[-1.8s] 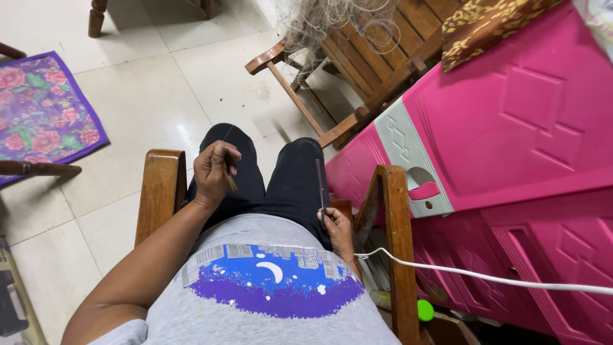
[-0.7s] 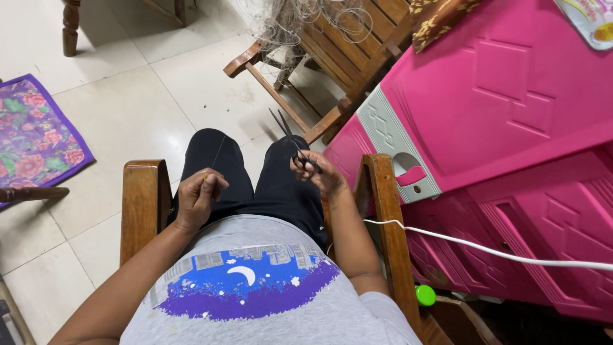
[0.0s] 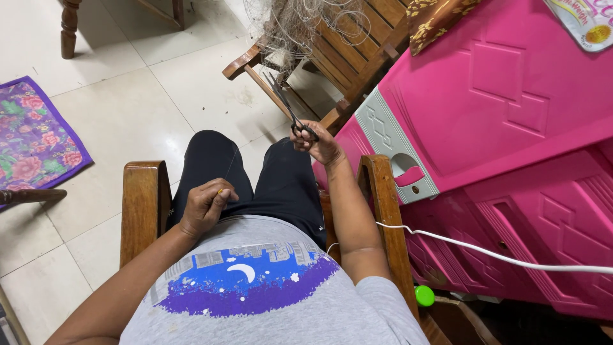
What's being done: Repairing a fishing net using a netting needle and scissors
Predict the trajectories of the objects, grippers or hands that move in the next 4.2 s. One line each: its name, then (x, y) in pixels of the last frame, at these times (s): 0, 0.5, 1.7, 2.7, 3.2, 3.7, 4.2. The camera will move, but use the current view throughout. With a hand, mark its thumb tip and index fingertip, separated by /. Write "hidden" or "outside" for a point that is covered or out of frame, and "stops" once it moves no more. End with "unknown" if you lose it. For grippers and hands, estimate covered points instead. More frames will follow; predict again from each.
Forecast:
black-handled metal scissors: (290, 112) (288, 102) (288, 96) (310, 116) (317, 120) (365, 155) (391, 184)
yellow netting needle: (220, 192) (219, 194) (216, 190) (234, 139) (259, 111) (254, 120) (267, 131)
tangled fishing net with white cord: (297, 24) (297, 24) (297, 24) (297, 24) (315, 15) (303, 37) (307, 69)
left hand: (227, 188)/(238, 199) (227, 190)/(237, 200) (222, 184)/(235, 198) (226, 89)/(240, 104) (257, 62)/(266, 69) (269, 84)/(263, 89) (280, 101)/(276, 99)
right hand: (300, 131)/(297, 134) (295, 118)/(296, 121) (296, 117)/(301, 120) (317, 136)/(323, 128) (317, 137)/(325, 131) (366, 172)/(370, 165) (389, 203)/(397, 198)

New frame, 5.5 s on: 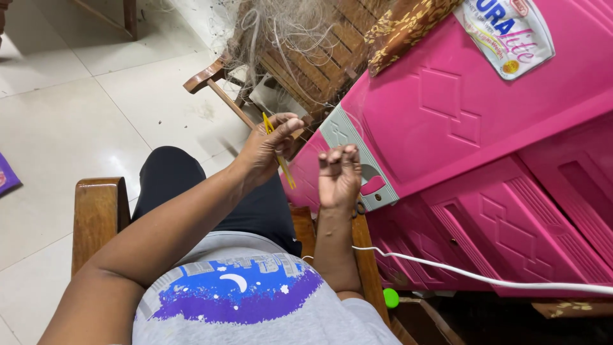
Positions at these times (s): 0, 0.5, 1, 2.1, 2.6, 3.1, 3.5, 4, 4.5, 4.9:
yellow netting needle: (279, 152) (285, 160) (272, 158) (234, 151) (230, 146) (237, 154) (239, 154) (258, 157) (260, 160) (262, 164)
tangled fishing net with white cord: (278, 34) (284, 42) (289, 34) (282, 43) (280, 52) (281, 61) (284, 65) (289, 66) (290, 70) (292, 74)
left hand: (298, 121)/(297, 118) (318, 141)/(316, 135) (291, 128)/(288, 124) (245, 116)/(242, 117) (251, 117)/(253, 114) (246, 111)/(248, 118) (257, 121)/(255, 116) (288, 142)/(278, 125) (287, 135)/(285, 132) (282, 133)/(279, 130)
right hand: (353, 149)/(349, 148) (323, 143)/(314, 138) (353, 142)/(345, 141) (353, 145)/(351, 143) (352, 144)/(349, 139) (325, 148)/(324, 139) (300, 142)/(301, 134) (296, 141)/(296, 139) (302, 143)/(302, 141) (308, 147)/(308, 145)

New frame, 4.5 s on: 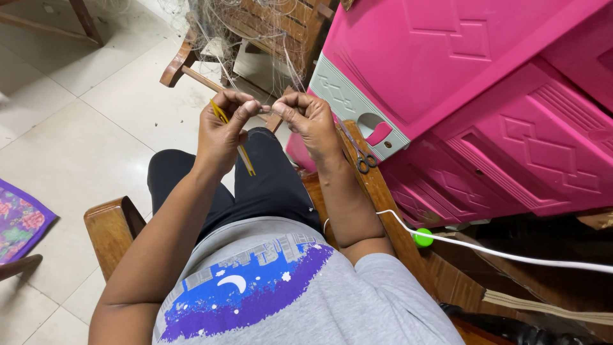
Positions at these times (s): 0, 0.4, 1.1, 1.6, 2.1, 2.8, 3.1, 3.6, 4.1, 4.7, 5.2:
black-handled metal scissors: (357, 148) (357, 148) (357, 148) (360, 149) (358, 147) (255, 67) (282, 103) (307, 106) (299, 112) (261, 152) (240, 161)
yellow netting needle: (234, 137) (238, 141) (237, 147) (224, 140) (190, 139) (178, 149) (183, 153) (186, 150) (195, 155) (189, 152) (184, 154)
tangled fishing net with white cord: (239, 24) (243, 28) (248, 44) (225, 27) (214, 5) (216, 9) (218, 13) (220, 18) (223, 16) (211, 7) (208, 5)
left hand: (254, 102)/(251, 99) (247, 101)/(244, 99) (262, 120)/(245, 114) (247, 108)/(227, 104) (193, 97)/(191, 97) (204, 119)/(208, 118) (192, 113)/(192, 111) (182, 109)/(187, 105) (201, 119)/(200, 106) (185, 116)/(195, 114) (179, 118)/(192, 117)
right hand: (274, 105)/(275, 103) (282, 108)/(283, 106) (292, 112)/(291, 106) (367, 162)/(370, 152) (367, 165)/(372, 161) (220, 91)/(240, 84) (237, 102)/(259, 102) (255, 126)/(273, 115) (249, 128)/(267, 118) (258, 192)/(257, 180) (247, 198)/(252, 203)

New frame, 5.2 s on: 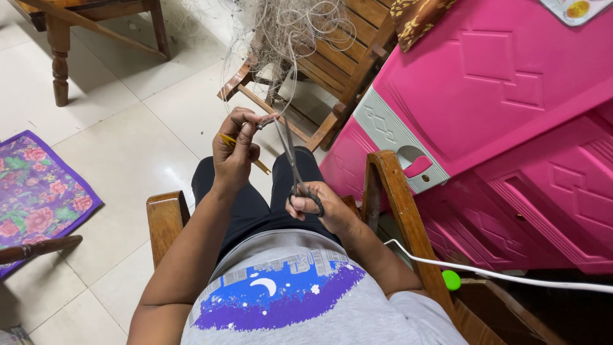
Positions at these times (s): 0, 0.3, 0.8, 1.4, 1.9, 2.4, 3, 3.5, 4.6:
black-handled metal scissors: (294, 167) (297, 163) (297, 178) (294, 180) (291, 176) (290, 175) (291, 174) (309, 178) (371, 123)
yellow netting needle: (245, 154) (244, 154) (242, 151) (250, 156) (253, 158) (259, 160) stops
tangled fishing net with white cord: (292, 34) (291, 37) (291, 37) (293, 43) (294, 42) (298, 43) (300, 43) (298, 35) (298, 48)
left hand: (248, 122)/(258, 123) (250, 122)/(260, 123) (237, 119)/(251, 118) (251, 125)/(268, 124) (260, 127)/(276, 126) (264, 130)/(280, 130) (265, 132)/(282, 133) (260, 128)/(276, 132) (261, 128)/(272, 124)
right hand: (292, 202)/(294, 208) (299, 192)/(296, 206) (297, 215)/(295, 221) (293, 213)/(295, 220) (289, 208)/(295, 217) (283, 201)/(293, 212) (284, 197)/(295, 209) (298, 203)/(299, 209) (314, 132)/(329, 131)

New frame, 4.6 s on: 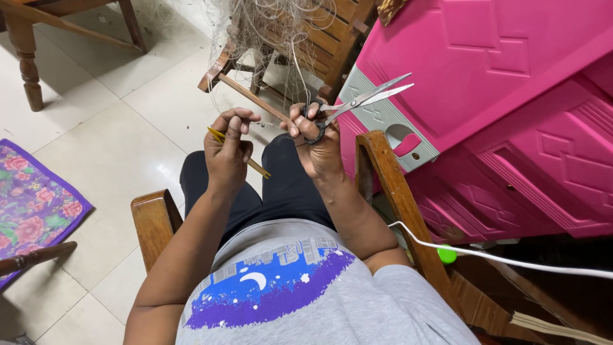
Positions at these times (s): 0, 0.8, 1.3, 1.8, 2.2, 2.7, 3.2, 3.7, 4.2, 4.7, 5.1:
black-handled metal scissors: (352, 103) (353, 112) (358, 115) (371, 111) (364, 108) (364, 100) (366, 78) (352, 67) (298, 114) (266, 106) (270, 104)
yellow netting needle: (239, 153) (248, 138) (268, 121) (254, 134) (252, 142) (258, 135) (261, 112) (258, 79) (253, 64) (248, 64) (247, 64)
tangled fishing net with white cord: (268, 29) (271, 18) (276, 13) (272, 20) (268, 18) (265, 8) outside outside outside outside outside
left hand: (238, 118)/(250, 113) (252, 97)/(256, 88) (292, 81)/(293, 77) (255, 86)/(260, 94) (237, 94)/(247, 103) (242, 84)/(254, 92) (248, 65)/(257, 75) (248, 33)/(253, 47) (240, 24)/(244, 39) (236, 25)/(239, 39) (234, 25)/(239, 40)
right hand: (294, 118)/(310, 115) (299, 123)/(313, 121) (301, 125)/(317, 123) (312, 116)/(326, 117) (307, 115)/(319, 115) (305, 109)/(319, 109) (307, 91)/(320, 91) (298, 81)/(311, 83) (278, 140)/(288, 138) (253, 138)/(263, 142) (253, 128)/(266, 137)

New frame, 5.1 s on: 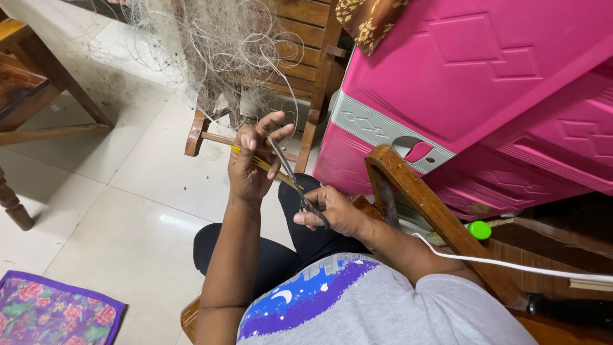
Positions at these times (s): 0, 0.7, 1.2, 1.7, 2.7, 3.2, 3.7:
black-handled metal scissors: (298, 189) (292, 180) (288, 186) (338, 133) (358, 101) (364, 100) (369, 101)
yellow netting needle: (268, 168) (267, 163) (263, 161) (259, 164) (266, 158) (262, 155) (261, 153)
left hand: (244, 136)/(252, 147) (244, 132)/(254, 144) (239, 130)/(248, 142) (239, 133)/(242, 143) (249, 120)/(258, 129) (244, 118)/(253, 126) (249, 117)/(259, 123)
right hand: (292, 220)/(305, 223) (286, 212)/(301, 217) (286, 218)/(301, 221) (298, 158)/(308, 156) (304, 121)/(319, 119) (309, 117)/(324, 118) (314, 118)/(329, 118)

